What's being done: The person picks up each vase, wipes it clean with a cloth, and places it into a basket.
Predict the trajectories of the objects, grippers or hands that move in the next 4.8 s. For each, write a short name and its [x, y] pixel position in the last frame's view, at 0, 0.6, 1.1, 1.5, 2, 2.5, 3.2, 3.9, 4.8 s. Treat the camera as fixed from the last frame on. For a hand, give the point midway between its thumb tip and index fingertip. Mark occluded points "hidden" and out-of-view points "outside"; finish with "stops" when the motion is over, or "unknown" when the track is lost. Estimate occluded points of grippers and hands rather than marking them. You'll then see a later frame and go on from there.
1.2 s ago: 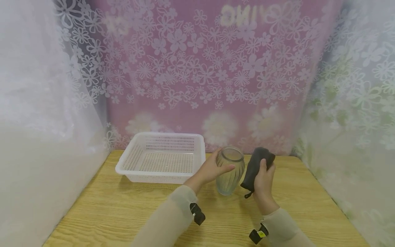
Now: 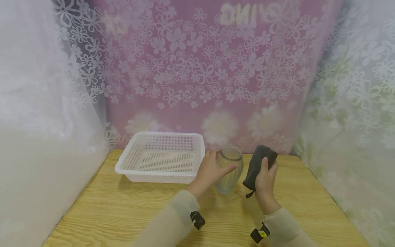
dark gray folded cloth: [259, 167] [258, 167] [258, 167] [255, 168] [249, 166] [243, 164] [242, 163] [243, 164] [244, 166]
right hand: [272, 155] [270, 155] [270, 155] [266, 156] [260, 155] [252, 153] [250, 152] [252, 151] [253, 154]

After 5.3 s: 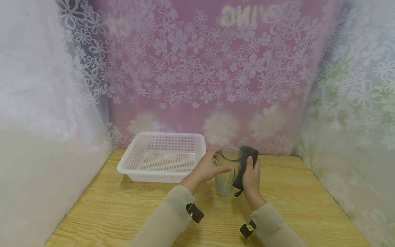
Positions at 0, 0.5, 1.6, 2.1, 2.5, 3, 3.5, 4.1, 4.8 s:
dark gray folded cloth: [245, 167] [245, 170] [241, 177] [244, 175] [248, 169] [249, 164] [243, 162] [243, 163] [245, 165]
right hand: [255, 155] [257, 157] [249, 163] [253, 162] [257, 154] [259, 149] [251, 150] [252, 150] [254, 153]

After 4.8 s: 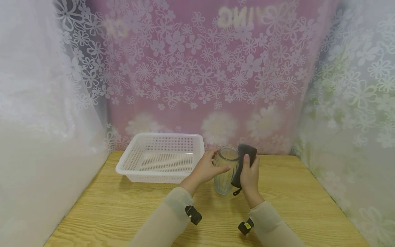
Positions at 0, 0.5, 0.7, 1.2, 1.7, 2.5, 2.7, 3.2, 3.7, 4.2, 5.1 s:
dark gray folded cloth: [243, 165] [244, 168] [243, 169] [241, 175] [239, 177] [244, 175] [248, 171] [250, 163] [248, 158] [240, 158] [241, 161]
right hand: [252, 152] [255, 154] [255, 156] [252, 161] [249, 164] [256, 162] [259, 159] [261, 151] [257, 147] [248, 148] [251, 149]

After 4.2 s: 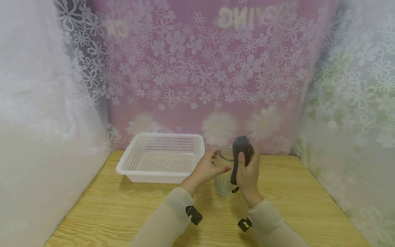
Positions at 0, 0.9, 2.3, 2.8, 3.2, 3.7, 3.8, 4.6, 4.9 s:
dark gray folded cloth: [240, 158] [242, 161] [244, 168] [244, 170] [243, 173] [241, 176] [241, 177] [241, 177] [244, 176]
right hand: [248, 148] [251, 150] [254, 155] [255, 157] [254, 160] [252, 163] [252, 164] [252, 165] [256, 163]

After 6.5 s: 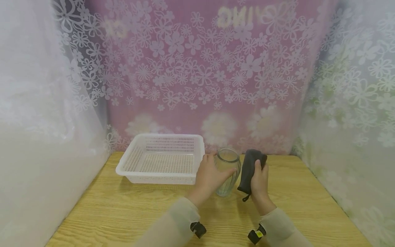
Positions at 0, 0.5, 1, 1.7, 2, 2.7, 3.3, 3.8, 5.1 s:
dark gray folded cloth: [251, 171] [252, 171] [250, 170] [244, 167] [242, 166] [243, 166] [243, 167] [243, 168] [239, 177]
right hand: [262, 159] [263, 159] [261, 158] [254, 156] [249, 154] [251, 154] [250, 154] [252, 155] [252, 163]

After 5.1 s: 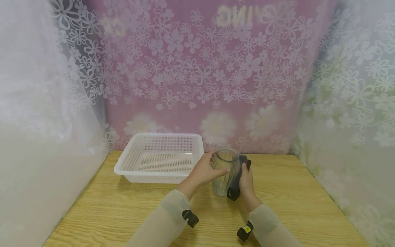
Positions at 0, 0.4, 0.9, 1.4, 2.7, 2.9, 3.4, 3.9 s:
dark gray folded cloth: [238, 176] [237, 178] [237, 179] [244, 174] [241, 163] [240, 163] [240, 164] [242, 166]
right hand: [251, 162] [248, 164] [247, 164] [254, 159] [249, 152] [247, 152] [249, 152] [251, 154]

